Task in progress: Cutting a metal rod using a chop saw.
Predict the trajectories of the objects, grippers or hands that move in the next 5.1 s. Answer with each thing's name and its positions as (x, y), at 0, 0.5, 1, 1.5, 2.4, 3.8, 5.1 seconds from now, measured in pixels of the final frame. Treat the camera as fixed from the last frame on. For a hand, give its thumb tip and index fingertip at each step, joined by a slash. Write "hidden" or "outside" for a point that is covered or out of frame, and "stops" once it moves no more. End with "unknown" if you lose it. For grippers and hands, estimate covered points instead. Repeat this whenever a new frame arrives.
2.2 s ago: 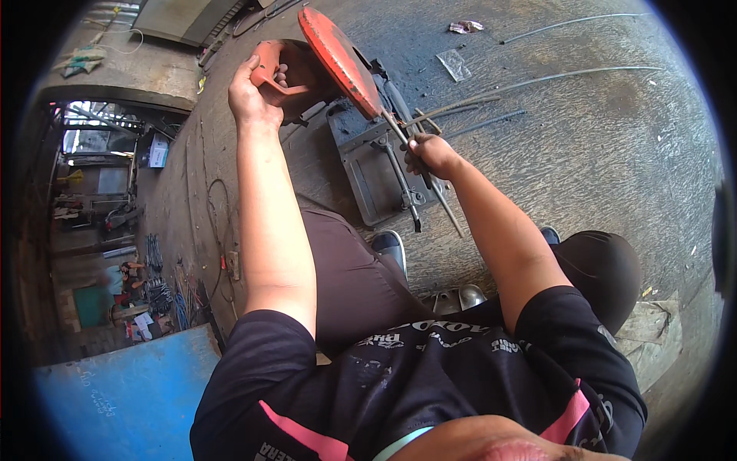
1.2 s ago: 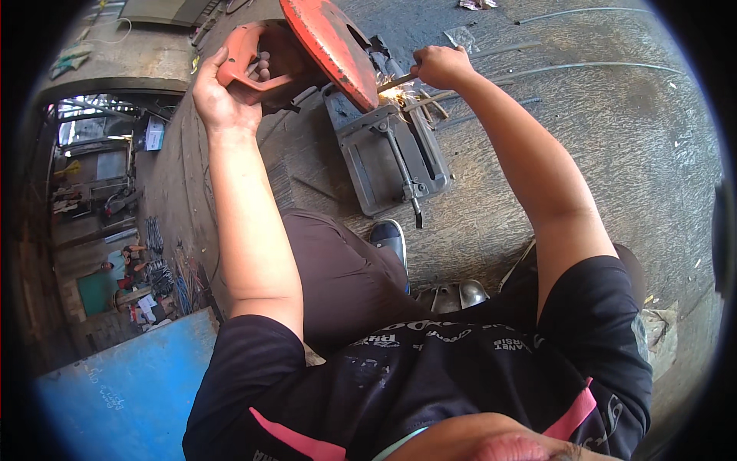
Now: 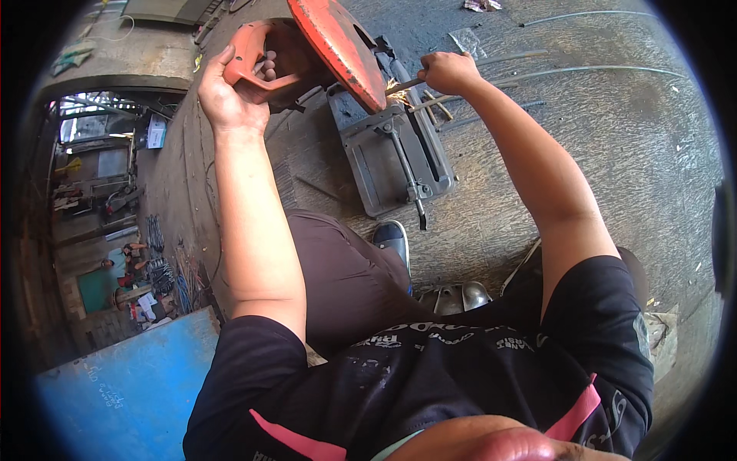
short metal rod: (458, 69) (461, 67) (460, 64) (459, 63) (458, 67) (398, 8) (466, 8)
orange chop saw: (329, 66) (328, 64) (327, 63) (328, 61) (327, 55) (302, 74) (296, 82)
left hand: (226, 50)/(251, 39) (225, 50)/(254, 39) (224, 49)/(252, 37) (224, 51)/(249, 42) (224, 50)/(247, 42) (233, 36)/(201, 39) (222, 48)/(237, 43)
right hand: (425, 76)/(428, 73) (423, 75)/(428, 71) (422, 73)/(427, 69) (420, 71)/(425, 67) (421, 75)/(428, 73) outside/(377, 0) (452, 4)/(453, 17)

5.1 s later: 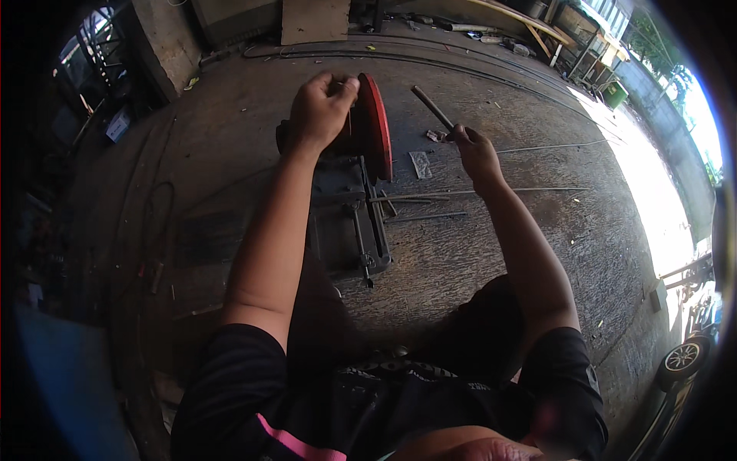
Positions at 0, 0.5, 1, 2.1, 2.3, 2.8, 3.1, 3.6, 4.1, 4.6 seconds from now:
short metal rod: (461, 136) (450, 182) (429, 175) stops
left hand: (358, 87)/(354, 90) (339, 86)/(346, 90) (325, 88)/(331, 93) (327, 86)/(334, 91) (327, 87)/(333, 90) (327, 86)/(334, 91) (324, 86)/(332, 92) (326, 89)/(320, 84) stops
right hand: (457, 132)/(450, 139) (434, 178)/(435, 180) (405, 172)/(413, 176) stops

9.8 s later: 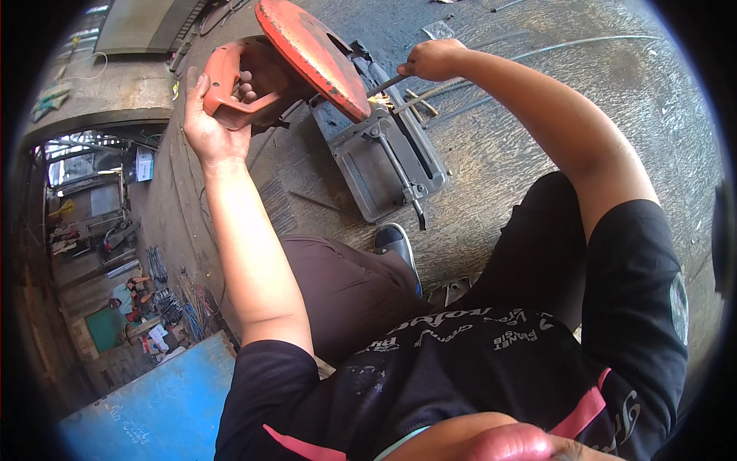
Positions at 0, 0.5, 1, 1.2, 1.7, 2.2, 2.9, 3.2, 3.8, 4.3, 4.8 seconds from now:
short metal rod: (442, 58) (442, 58) (442, 58) (449, 57) (468, 56) (448, 72) (275, 270) (251, 219) (257, 239) (273, 221) (276, 206)
orange chop saw: (305, 71) (306, 70) (305, 71) (306, 70) (308, 70) (277, 106) stops
left hand: (198, 80)/(228, 63) (198, 80)/(228, 63) (199, 80)/(227, 64) (199, 79)/(228, 63) (200, 76)/(230, 57) (200, 74)/(171, 82) (160, 293)/(208, 229) (139, 189)/(157, 147) (104, 262)/(172, 70) (117, 233)/(172, 72) (128, 196)/(170, 67)

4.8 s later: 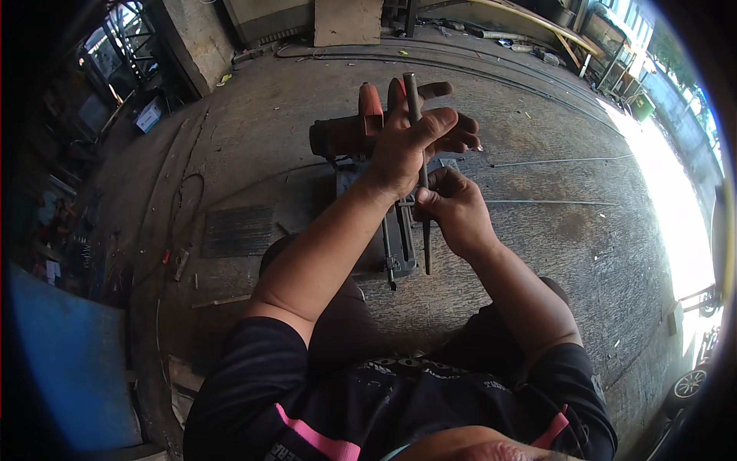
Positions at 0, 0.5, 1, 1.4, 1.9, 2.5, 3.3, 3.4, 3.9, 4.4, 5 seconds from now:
short metal rod: (421, 171) (428, 176) (550, 110) (460, 103) (433, 113) (438, 108) (263, 147) (236, 148) (203, 166) (232, 191) (244, 208)
left hand: (444, 106)/(447, 91) (447, 116)/(462, 92) (320, 69)/(364, 67) (335, 75)/(399, 41) (368, 60)/(388, 27) (421, 72)/(423, 42) (240, 124)/(237, 127) (210, 125)/(208, 129) (181, 152)/(178, 158) (218, 188)/(216, 196) (236, 205)/(231, 215)
right hand: (417, 191)/(424, 189) (438, 183)/(424, 194) (576, 127)/(566, 123) (507, 127)/(496, 124) (484, 130)/(470, 136) (495, 134)/(485, 132) (322, 172)/(325, 154) (295, 169)/(299, 153) (234, 174)/(238, 167) (250, 190)/(252, 187) (259, 202)/(258, 201)

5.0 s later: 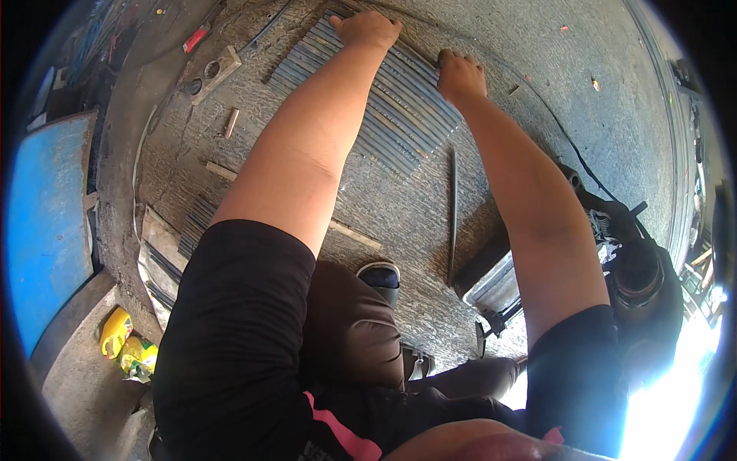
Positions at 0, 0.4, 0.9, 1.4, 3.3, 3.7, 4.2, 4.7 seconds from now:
left hand: (399, 29)/(373, 31) (401, 34)/(376, 30) (403, 39)/(369, 16) (394, 39)/(368, 23) (364, 154)/(397, 135) (372, 149)/(404, 130) (384, 146)/(413, 126) (394, 147)/(416, 124)
right hand: (447, 69)/(445, 61) (454, 73)/(449, 65) (461, 80)/(455, 76) (458, 85)/(452, 79) (438, 255)/(439, 230) stops

